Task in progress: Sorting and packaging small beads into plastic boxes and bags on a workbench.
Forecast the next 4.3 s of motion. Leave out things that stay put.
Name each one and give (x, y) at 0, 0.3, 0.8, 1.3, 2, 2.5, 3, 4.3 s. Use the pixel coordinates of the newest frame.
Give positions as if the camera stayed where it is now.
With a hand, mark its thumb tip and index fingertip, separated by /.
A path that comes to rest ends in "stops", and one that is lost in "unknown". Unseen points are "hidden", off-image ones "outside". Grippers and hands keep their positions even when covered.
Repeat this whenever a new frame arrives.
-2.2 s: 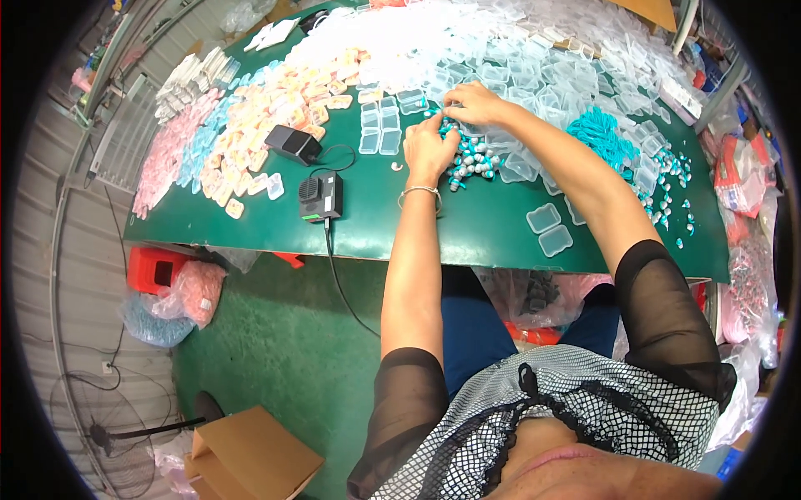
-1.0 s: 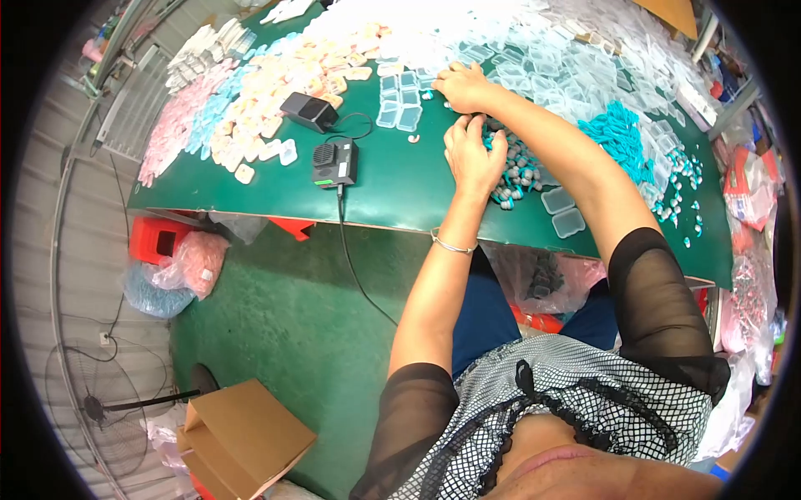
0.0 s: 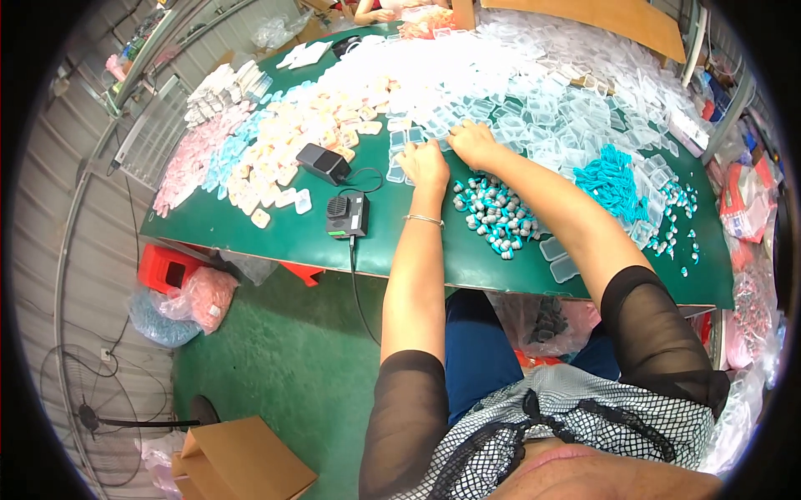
teal and grey earplug: hidden hidden hidden (564, 236) (547, 250) (552, 259) (554, 268) hidden
teal and grey earplug: hidden hidden hidden hidden (653, 240) (573, 258) (569, 259) (560, 270)
left hand: (435, 152)/(433, 152) (447, 172)/(449, 172) (459, 188)/(459, 186) (565, 251)/(562, 237) (545, 256)/(544, 246) (547, 264)/(548, 256) (551, 270)/(549, 261) (553, 274)/(549, 265)
right hand: (459, 147)/(455, 144) (474, 157)/(471, 154) (482, 164)/(472, 159) (567, 244)/(563, 234) (655, 244)/(658, 240) (580, 261)/(583, 252) (577, 260)/(575, 250) (567, 276)/(571, 270)

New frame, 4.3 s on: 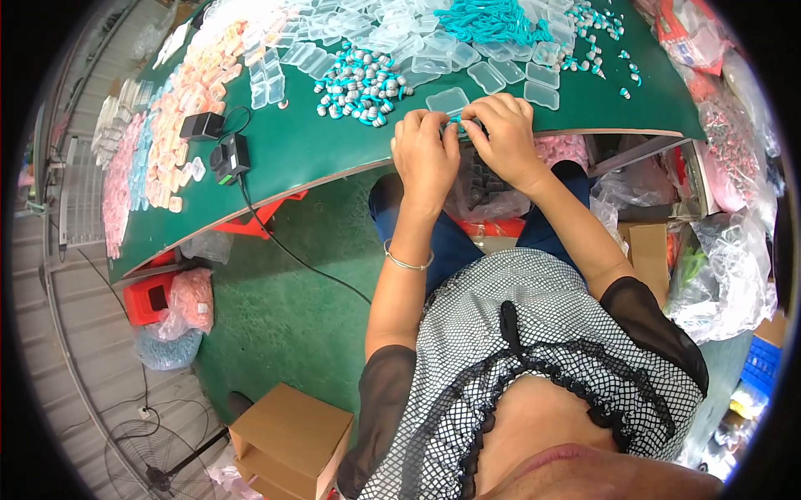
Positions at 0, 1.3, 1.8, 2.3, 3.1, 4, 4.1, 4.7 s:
clear hinged plastic box: (451, 110) (455, 112) (453, 112) (454, 112) (454, 115) (457, 114) (457, 113) (463, 125)
coiled teal cord: hidden hidden (496, 48) (497, 49) (463, 129) stops
left hand: (450, 127)/(441, 119) (462, 142)/(447, 115) stops
right hand: (466, 124)/(469, 115) (510, 39)/(502, 30) (509, 51)/(503, 41) (515, 39)/(507, 30) (467, 102)/(458, 90) (468, 111)/(459, 97) (467, 102)/(459, 89) (484, 131)/(473, 114)

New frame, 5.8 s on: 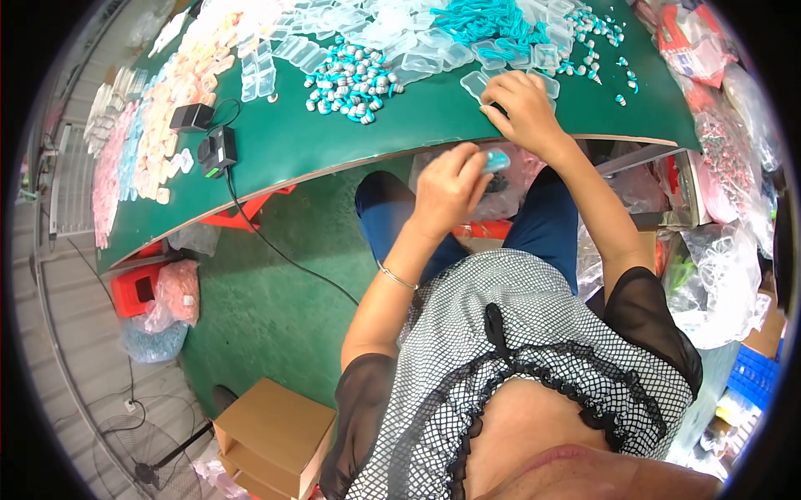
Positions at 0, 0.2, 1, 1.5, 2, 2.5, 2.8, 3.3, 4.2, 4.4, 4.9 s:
clear hinged plastic box: (492, 161) (493, 153) (441, 103) stops
clear hinged plastic box: (479, 84) (480, 89) (481, 92) (489, 100) stops
coiled teal cord: (493, 161) (492, 153) (437, 114) (437, 114) (437, 114) hidden hidden hidden hidden hidden hidden
teal and grey earplug: hidden hidden hidden hidden (411, 113) (483, 110) (488, 113) (483, 115) (487, 117) (487, 118) hidden
teal and grey earplug: hidden hidden hidden hidden hidden hidden (555, 70) (558, 70) (495, 114) (501, 118) (500, 120)
left hand: (486, 173)/(481, 154) (485, 171)/(482, 151) (373, 120)/(364, 107) (365, 121)/(363, 109) (416, 118)/(410, 106) (481, 117)/(481, 106) (483, 117)/(481, 107) (488, 127)/(483, 100) (491, 133)/(484, 104) (492, 132)/(484, 105) (492, 133)/(482, 98)
right hand: (487, 106)/(491, 98) (492, 114)/(497, 108) (501, 118)/(506, 112) (520, 119)/(520, 107) (552, 112)/(547, 97) (511, 116)/(505, 99) (557, 77)/(557, 70) (561, 74)/(564, 71) (513, 118)/(508, 112) (512, 77)/(508, 68) (518, 110)/(515, 99)

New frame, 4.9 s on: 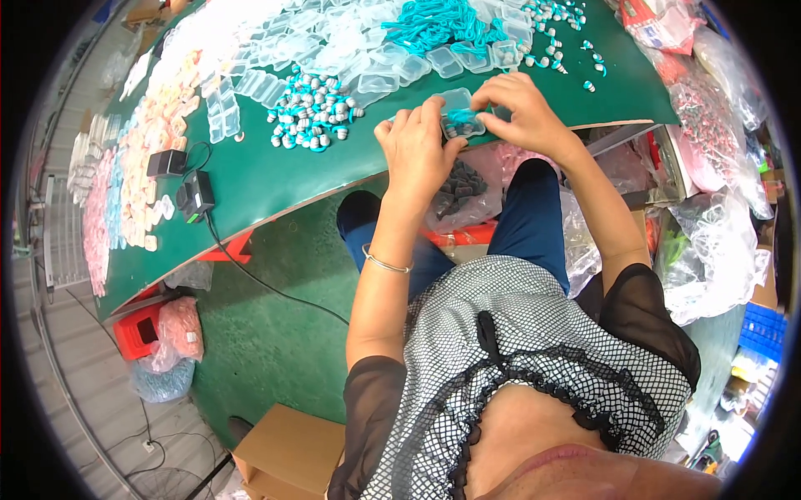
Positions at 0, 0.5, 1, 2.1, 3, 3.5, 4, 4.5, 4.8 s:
clear hinged plastic box: (458, 112) (453, 110) (460, 114) (468, 122) (459, 124) (447, 121) (430, 133) (421, 129) (421, 129)
coiled teal cord: (461, 117) (459, 128) (464, 128) (468, 124) (459, 125) (447, 121) (430, 133) (422, 130) (422, 130)
left hand: (460, 142)/(445, 109) (464, 141)/(453, 117) (461, 140)/(444, 106) (453, 128)/(452, 114) (454, 135)/(448, 117) (443, 131)/(432, 116) (423, 145)/(411, 119) (343, 130)/(340, 118) (364, 117)/(363, 106)
right hand: (483, 116)/(479, 105) (476, 125)/(470, 116) (466, 97)/(466, 84) (480, 131)/(479, 117) (467, 129)/(462, 113) (461, 126)/(457, 108) (450, 141)/(443, 120) (479, 102)/(473, 85) (516, 114)/(513, 94)

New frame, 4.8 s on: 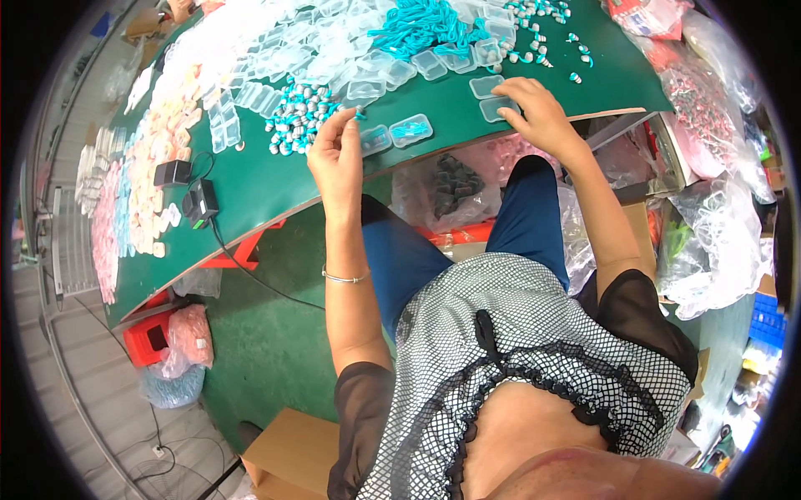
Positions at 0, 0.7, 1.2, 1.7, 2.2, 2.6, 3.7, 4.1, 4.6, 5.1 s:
clear hinged plastic box: (493, 97) (498, 101) (489, 106) (481, 102) (476, 108) (469, 109) (477, 120) (480, 119) (479, 116) (468, 118)
coiled teal cord: hidden hidden hidden hidden (446, 55) (473, 115) (478, 126) (480, 122) (479, 117) (469, 119)
teal and grey earplug: (358, 115) (477, 109) (493, 113) (487, 116) (481, 119) hidden hidden hidden hidden hidden
teal and grey earplug: hidden hidden (499, 74) (487, 108) (491, 113) hidden hidden hidden hidden hidden
left hand: (354, 122)/(353, 112) (477, 111)/(471, 107) (491, 119)/(484, 113) (489, 119)/(475, 105) (485, 138)/(467, 113) (477, 141)/(459, 113) (476, 141)/(459, 95) (477, 137)/(468, 113) (472, 128)/(465, 112) (470, 133)/(456, 112)
right hand: (504, 110)/(499, 91) (509, 119)/(502, 93) (500, 73)/(503, 69) (499, 115)/(501, 107) (464, 57)/(458, 48) (493, 115)/(489, 106) (495, 116)/(487, 102) (497, 134)/(487, 115) (484, 121)/(476, 106) (476, 123)/(467, 104)

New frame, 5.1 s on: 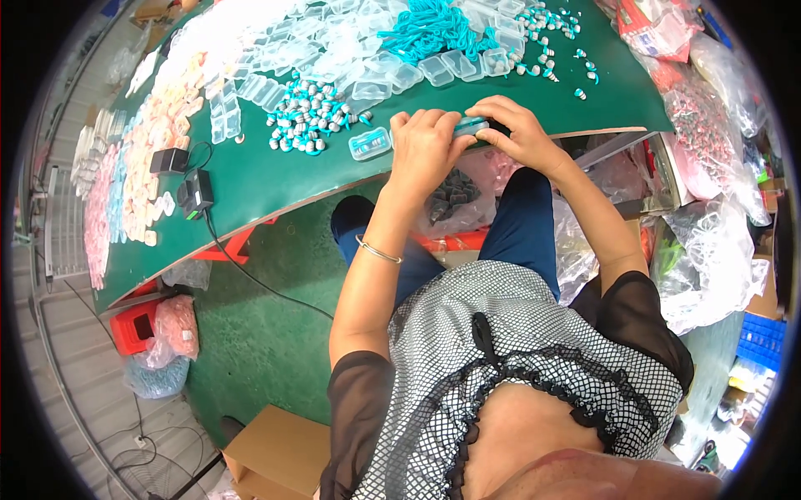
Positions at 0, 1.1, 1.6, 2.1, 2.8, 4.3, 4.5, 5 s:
clear hinged plastic box: (471, 126) (456, 127) (447, 129) (438, 130) (438, 130) hidden hidden hidden
clear hinged plastic box: (496, 62) (495, 88) (498, 112) (500, 114) (494, 115) stops
coiled teal cord: (471, 127) hidden hidden (438, 131) (438, 131) hidden hidden hidden
coiled teal cord: hidden hidden hidden hidden hidden (497, 85) (493, 123) (500, 123)
teal and grey earplug: hidden hidden hidden (479, 85) (514, 107) (500, 125) hidden hidden
left hand: (471, 141)/(459, 120) (455, 142)/(456, 123) (483, 137)/(483, 127) (496, 133)/(491, 127) (393, 108)/(393, 104) (488, 143)/(481, 115) (489, 143)/(482, 113) (493, 138)/(489, 120)
right hand: (478, 132)/(471, 112) (525, 90)/(519, 85) (523, 101)/(512, 101) (486, 81)/(479, 73) (518, 105)/(512, 92) (502, 89)/(499, 68) (503, 128)/(503, 112) (507, 117)/(500, 107)

